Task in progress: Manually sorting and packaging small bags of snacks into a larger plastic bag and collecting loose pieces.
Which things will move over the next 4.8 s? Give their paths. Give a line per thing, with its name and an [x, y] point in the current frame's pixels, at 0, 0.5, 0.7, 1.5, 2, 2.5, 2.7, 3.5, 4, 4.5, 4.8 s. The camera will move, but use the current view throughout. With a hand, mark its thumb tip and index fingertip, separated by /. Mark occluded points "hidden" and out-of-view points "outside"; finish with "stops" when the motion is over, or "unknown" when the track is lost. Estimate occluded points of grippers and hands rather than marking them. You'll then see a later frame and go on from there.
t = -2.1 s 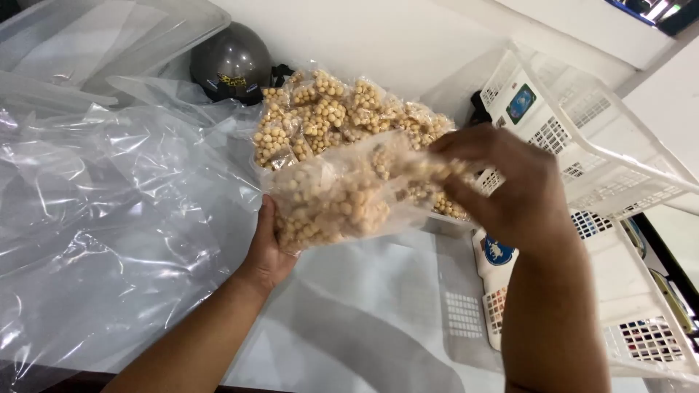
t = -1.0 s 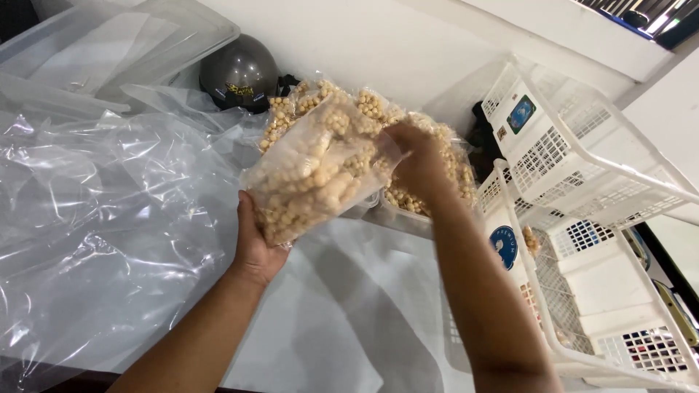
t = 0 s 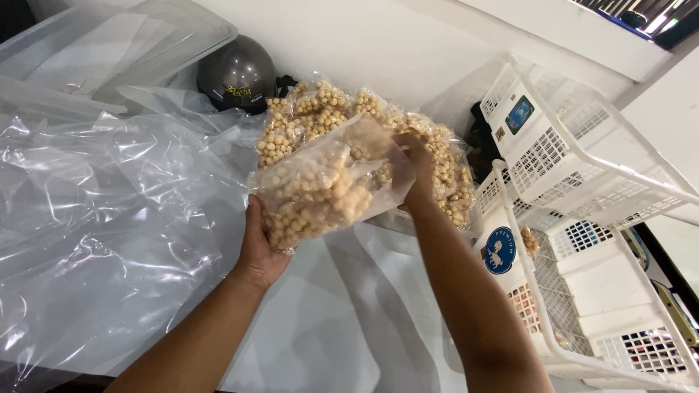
large clear bag of snack packets: [325, 188] [329, 194] [338, 203] [339, 211] [344, 211] [359, 207] [378, 248] [355, 288] stops
small snack packet: [388, 166] [404, 152] [376, 167] [349, 186] [356, 189] hidden hidden hidden hidden hidden hidden
left hand: [248, 189]/[288, 182] [257, 193]/[297, 187] [263, 196]/[305, 193] [275, 205]/[313, 196] [279, 204]/[314, 203] [315, 222]/[309, 203] [339, 240]/[329, 204] [319, 241]/[361, 233] [327, 239]/[353, 240] [327, 241]/[342, 243] [334, 244]/[344, 246]
right hand: [394, 147]/[391, 138] [448, 149]/[434, 142] [402, 157]/[396, 155] [370, 212]/[370, 169] [393, 174]/[396, 176] [418, 181]/[403, 173] [393, 210]/[380, 208] [373, 237]/[350, 236] [369, 264]/[347, 247] [376, 243]/[360, 245] [360, 255]/[373, 255]

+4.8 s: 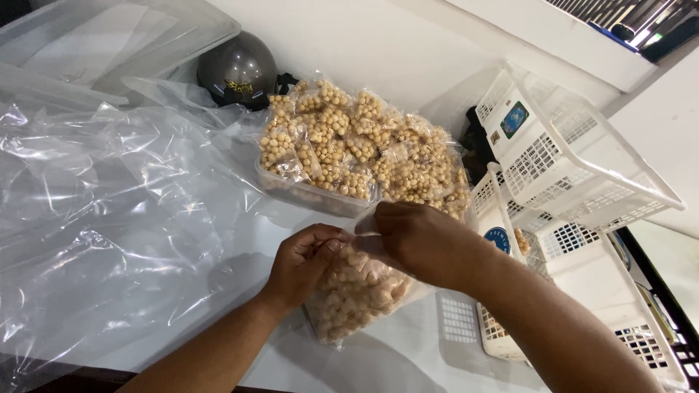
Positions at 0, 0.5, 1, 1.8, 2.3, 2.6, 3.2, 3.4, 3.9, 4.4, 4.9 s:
left hand: [335, 241]/[345, 242] [331, 232]/[340, 235] [337, 233]/[349, 224] [339, 229]/[358, 237] [337, 238]/[349, 251] stops
right hand: [363, 250]/[376, 252] [357, 259]/[361, 260] [357, 290]/[333, 256] [363, 292]/[350, 263] [386, 274]/[378, 267] [385, 276]/[408, 264] [393, 260]/[409, 266] [388, 246]/[380, 249] [385, 279]/[385, 277] [387, 272]/[396, 275] [372, 289]/[393, 282]

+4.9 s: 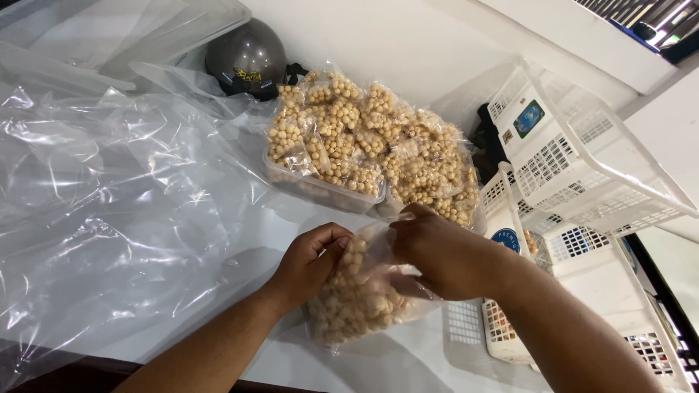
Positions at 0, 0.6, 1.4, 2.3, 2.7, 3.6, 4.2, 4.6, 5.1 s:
left hand: [345, 234]/[360, 244] [347, 235]/[361, 246] [344, 236]/[357, 245] [338, 232]/[353, 240] [339, 229]/[359, 231] [363, 329]/[369, 227] [365, 324]/[368, 226] [365, 328]/[368, 227] [356, 307]/[370, 234]
right hand: [380, 288]/[402, 282] [398, 275]/[410, 272] [386, 271]/[385, 271] [386, 275]/[391, 275] [381, 284]/[358, 256] [376, 277]/[345, 260] [393, 289]/[375, 262] [387, 264]/[400, 273] [386, 288]/[356, 274]

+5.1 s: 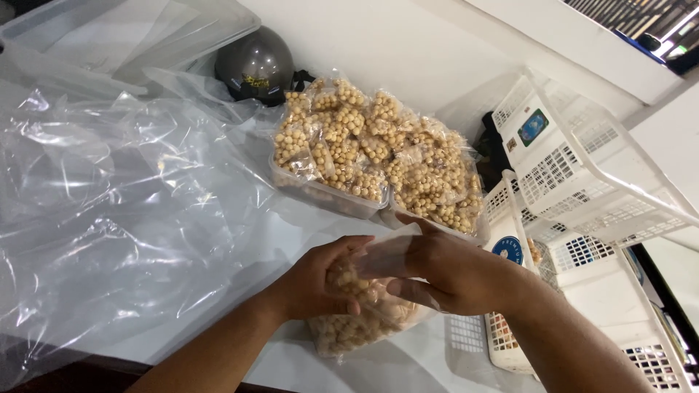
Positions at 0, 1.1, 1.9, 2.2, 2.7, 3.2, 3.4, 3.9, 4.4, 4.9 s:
large clear bag of snack packets: [367, 300] [374, 271] [369, 277] [362, 277] [364, 278] [365, 278] [364, 275] [363, 286] [363, 300] [352, 274]
small snack packet: [416, 177] [430, 152] [386, 245] [378, 258] [380, 264] hidden hidden hidden hidden hidden
left hand: [358, 310]/[374, 238] [360, 297]/[354, 225] [360, 300]/[358, 228] [363, 299]/[359, 226] [365, 304]/[362, 226] [368, 308]/[365, 224] [363, 303]/[361, 222] [361, 270]/[373, 231] [370, 275]/[378, 238] [354, 276]/[356, 218]
right hand: [389, 290]/[359, 276] [432, 160]/[433, 151] [384, 245]/[400, 247] [373, 265]/[387, 269] [373, 262]/[400, 271] [392, 261]/[382, 261] [388, 258]/[391, 257] [380, 270]/[378, 267] [399, 276]/[402, 272] [369, 261]/[350, 255]

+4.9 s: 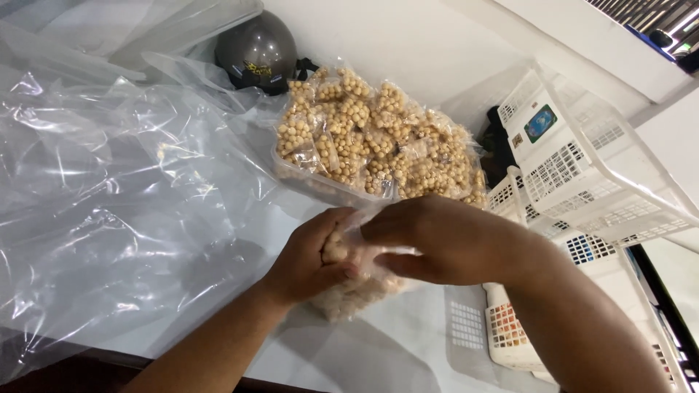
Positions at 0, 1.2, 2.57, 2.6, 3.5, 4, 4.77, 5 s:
large clear bag of snack packets: [358, 271] [347, 246] [359, 219] [359, 219] [354, 221] [353, 223] [360, 219] [360, 219]
small snack packet: hidden [420, 161] [410, 164] [410, 164] [390, 201] [372, 209] stops
left hand: [360, 273]/[362, 213] [342, 286]/[330, 199] [353, 261]/[329, 194] [353, 261]/[329, 194] [356, 260]/[337, 197] stops
right hand: [377, 259]/[357, 252] [375, 262]/[372, 257] [406, 185]/[427, 169] [406, 185]/[428, 169] [399, 203]/[396, 198] [384, 208]/[393, 216] [376, 159]/[386, 134] [378, 157]/[380, 147]

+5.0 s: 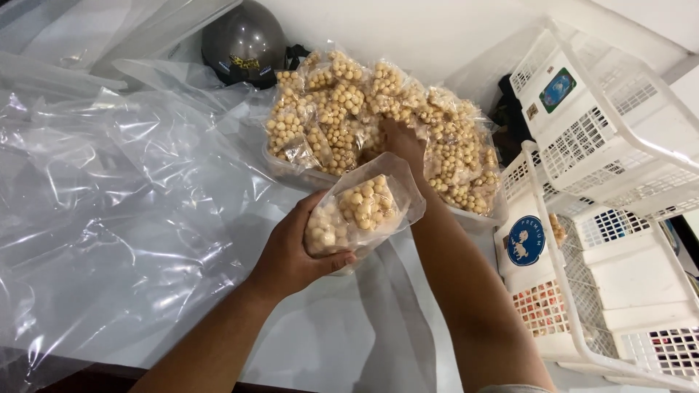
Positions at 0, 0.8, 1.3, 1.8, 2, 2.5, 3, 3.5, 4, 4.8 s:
large clear bag of snack packets: [356, 213] [347, 222] [342, 224] [369, 268] [371, 287] [420, 295] outside [698, 354] [688, 334] outside
small snack packet: [374, 138] [365, 235] hidden hidden hidden hidden hidden hidden hidden hidden
left hand: [353, 261]/[328, 192] [353, 260]/[327, 191] [352, 262]/[326, 189] [364, 289]/[349, 227] [369, 304]/[355, 237] [400, 304]/[385, 236] [568, 347]/[587, 279] [613, 391]/[609, 356] [608, 377]/[626, 340] [285, 253]/[267, 186]
right hand: [378, 143]/[380, 132] [363, 215]/[356, 195] [344, 257]/[329, 230] [355, 293]/[353, 198] [373, 266]/[392, 265] [428, 271]/[429, 271] outside outside outside [357, 185]/[370, 141]

